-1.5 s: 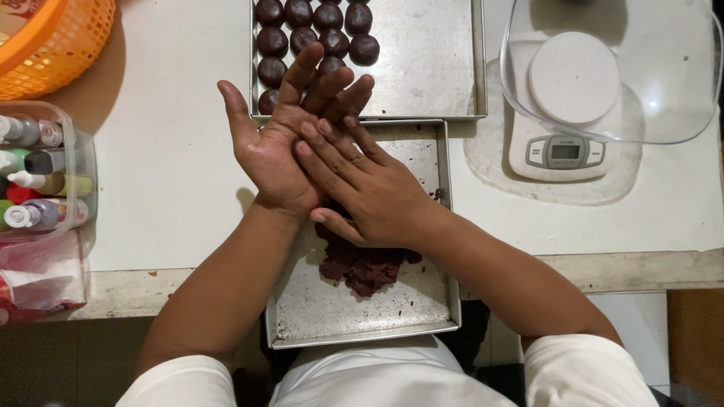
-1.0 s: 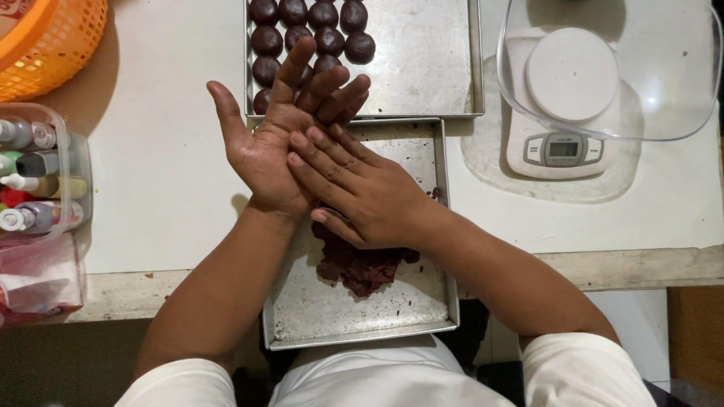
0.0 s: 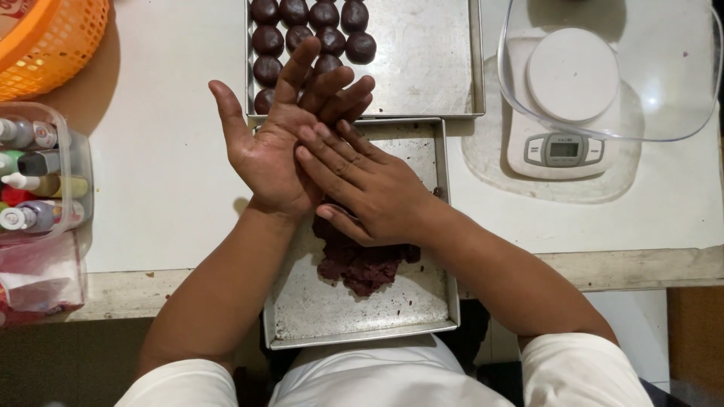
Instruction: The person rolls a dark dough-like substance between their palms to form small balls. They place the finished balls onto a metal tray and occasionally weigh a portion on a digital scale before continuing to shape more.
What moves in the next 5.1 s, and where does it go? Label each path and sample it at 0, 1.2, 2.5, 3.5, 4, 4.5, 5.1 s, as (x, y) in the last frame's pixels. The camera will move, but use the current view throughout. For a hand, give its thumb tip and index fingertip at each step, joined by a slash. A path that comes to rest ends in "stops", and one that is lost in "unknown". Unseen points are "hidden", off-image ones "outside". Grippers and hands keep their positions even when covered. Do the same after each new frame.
dark dough ball: hidden (309, 154) (306, 156) (311, 157) (316, 156) (322, 157) (330, 166)
left hand: (211, 89)/(314, 46) (211, 91)/(309, 45) (208, 92)/(307, 43) (235, 81)/(340, 54) (245, 84)/(345, 56) (232, 77)/(336, 53) (245, 73)/(334, 52)
right hand: (314, 208)/(300, 154) (323, 200)/(330, 140) (310, 207)/(304, 140) (318, 190)/(306, 130) (321, 180)/(313, 123) (325, 174)/(321, 138) (334, 169)/(330, 150)

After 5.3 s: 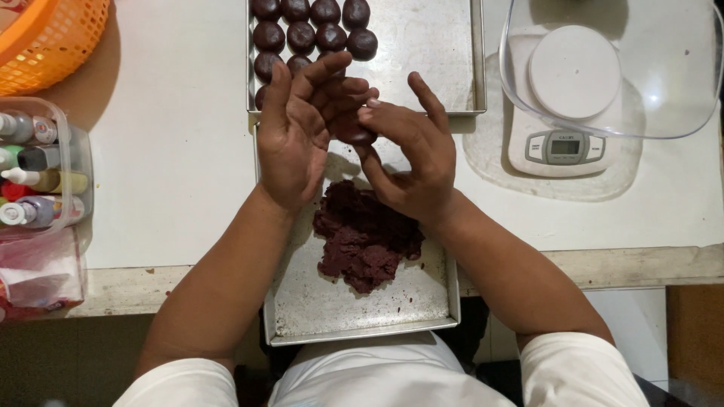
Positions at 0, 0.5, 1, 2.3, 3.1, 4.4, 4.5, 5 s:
dark dough ball: (354, 129) (376, 117) (373, 118) (380, 114) (379, 113) (367, 110) stops
left hand: (274, 71)/(350, 60) (333, 88)/(370, 76) (357, 100)/(379, 87) (374, 115)/(378, 87) (363, 101)/(374, 96) (365, 104)/(369, 85) (364, 107)/(370, 80) (362, 110)/(366, 81)
right hand: (366, 141)/(366, 121) (381, 126)/(394, 106) (380, 132)/(390, 105) (368, 130)/(385, 81) (367, 126)/(386, 82) (367, 129)/(381, 88) (367, 128)/(388, 88) (367, 129)/(387, 84)

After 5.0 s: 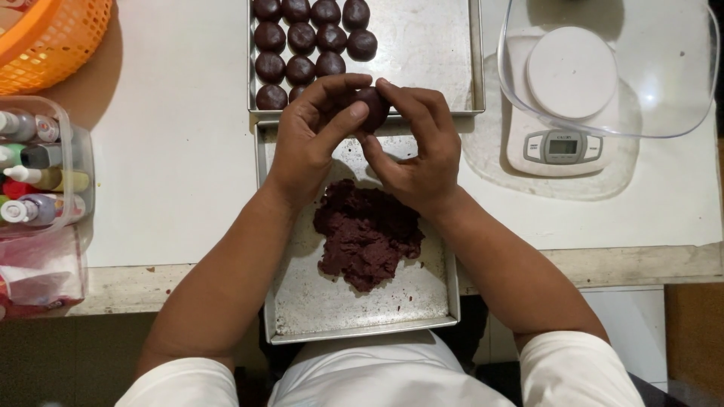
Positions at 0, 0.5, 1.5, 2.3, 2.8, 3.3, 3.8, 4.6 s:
dark dough ball: (371, 107) (413, 60) (388, 72) (381, 69) stops
small portion of dark dough: hidden hidden hidden hidden hidden (506, 89) (598, 60) (598, 60)
left hand: (364, 110)/(367, 82) (307, 69)/(338, 63) (308, 67)/(339, 62) (286, 63)/(318, 56) (277, 60)/(306, 55) (286, 58)/(314, 54) (284, 56)/(311, 55) (286, 51)/(304, 65)
right hand: (368, 129)/(388, 84) (407, 82)/(423, 47) (381, 88)/(397, 73) (366, 276)/(368, 282) (366, 215)/(346, 177) (512, 108)/(517, 60) (466, 113)/(459, 89) (384, 167)/(368, 144)

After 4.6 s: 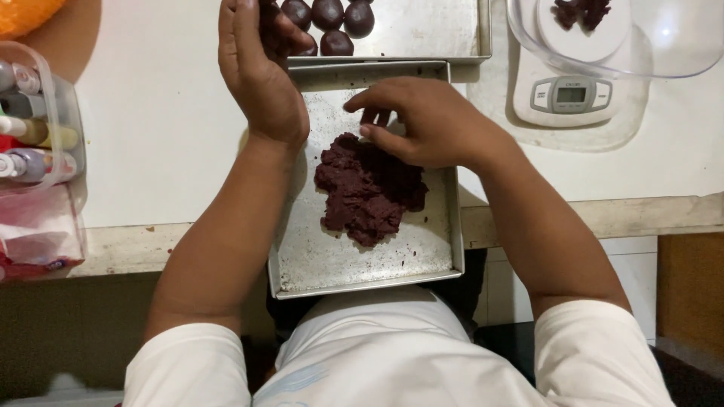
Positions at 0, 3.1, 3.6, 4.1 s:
left hand: (249, 2)/(270, 18) (232, 9)/(262, 13) (238, 8)/(268, 14) (242, 7)/(269, 10)

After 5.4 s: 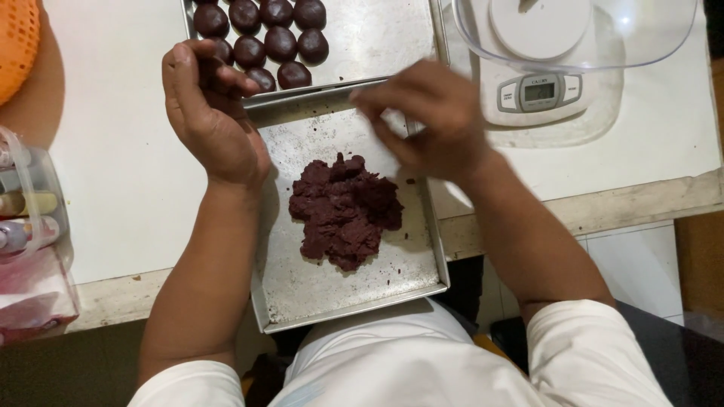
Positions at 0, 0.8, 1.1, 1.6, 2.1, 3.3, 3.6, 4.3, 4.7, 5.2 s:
small portion of dark dough: (527, 3) outside (293, 92) hidden hidden hidden hidden hidden hidden hidden
left hand: (180, 54)/(215, 55) (215, 36)/(257, 24) (242, 31)/outside (267, 194)/(220, 106) (244, 124)/(309, 40) (225, 133)/(264, 78) (195, 109)/(293, 34) (248, 166)/(255, 92) (196, 98)/(291, 27) (207, 71)/outside
right hand: (370, 102)/(368, 92) (399, 11)/outside (282, 107)/(268, 42) (283, 148)/(248, 52) (256, 231)/(202, 150) (257, 147)/(213, 73) (254, 231)/(196, 185) (252, 213)/(198, 156) (268, 172)/(227, 110) (247, 185)/(196, 93)

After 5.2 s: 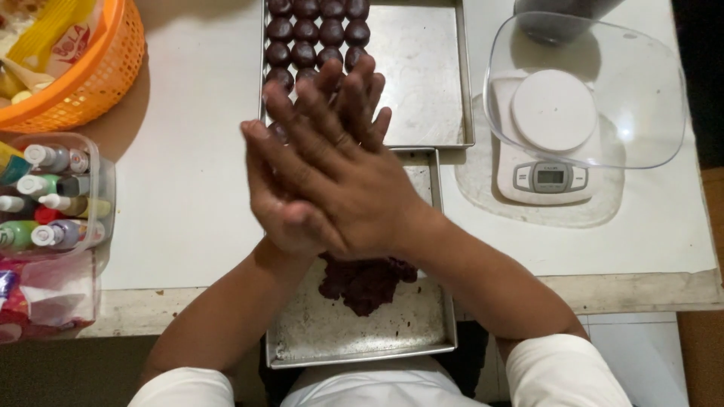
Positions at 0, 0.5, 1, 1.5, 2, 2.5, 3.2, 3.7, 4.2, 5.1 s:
left hand: (281, 102)/(341, 43) (125, 132)/(160, 40) (128, 92)/outside (151, 108)/outside (119, 108)/outside (126, 109)/outside (266, 112)/(348, 74) (274, 128)/(358, 95) (282, 120)/(363, 90) (283, 127)/(352, 78)
right hand: (291, 198)/(265, 117) (295, 310)/(239, 197) (297, 334)/(246, 214) (332, 281)/(294, 144) (311, 360)/(259, 221) (331, 331)/(268, 205) (341, 222)/(321, 174) (350, 231)/(326, 192) (341, 251)/(318, 220) (345, 198)/(345, 148)

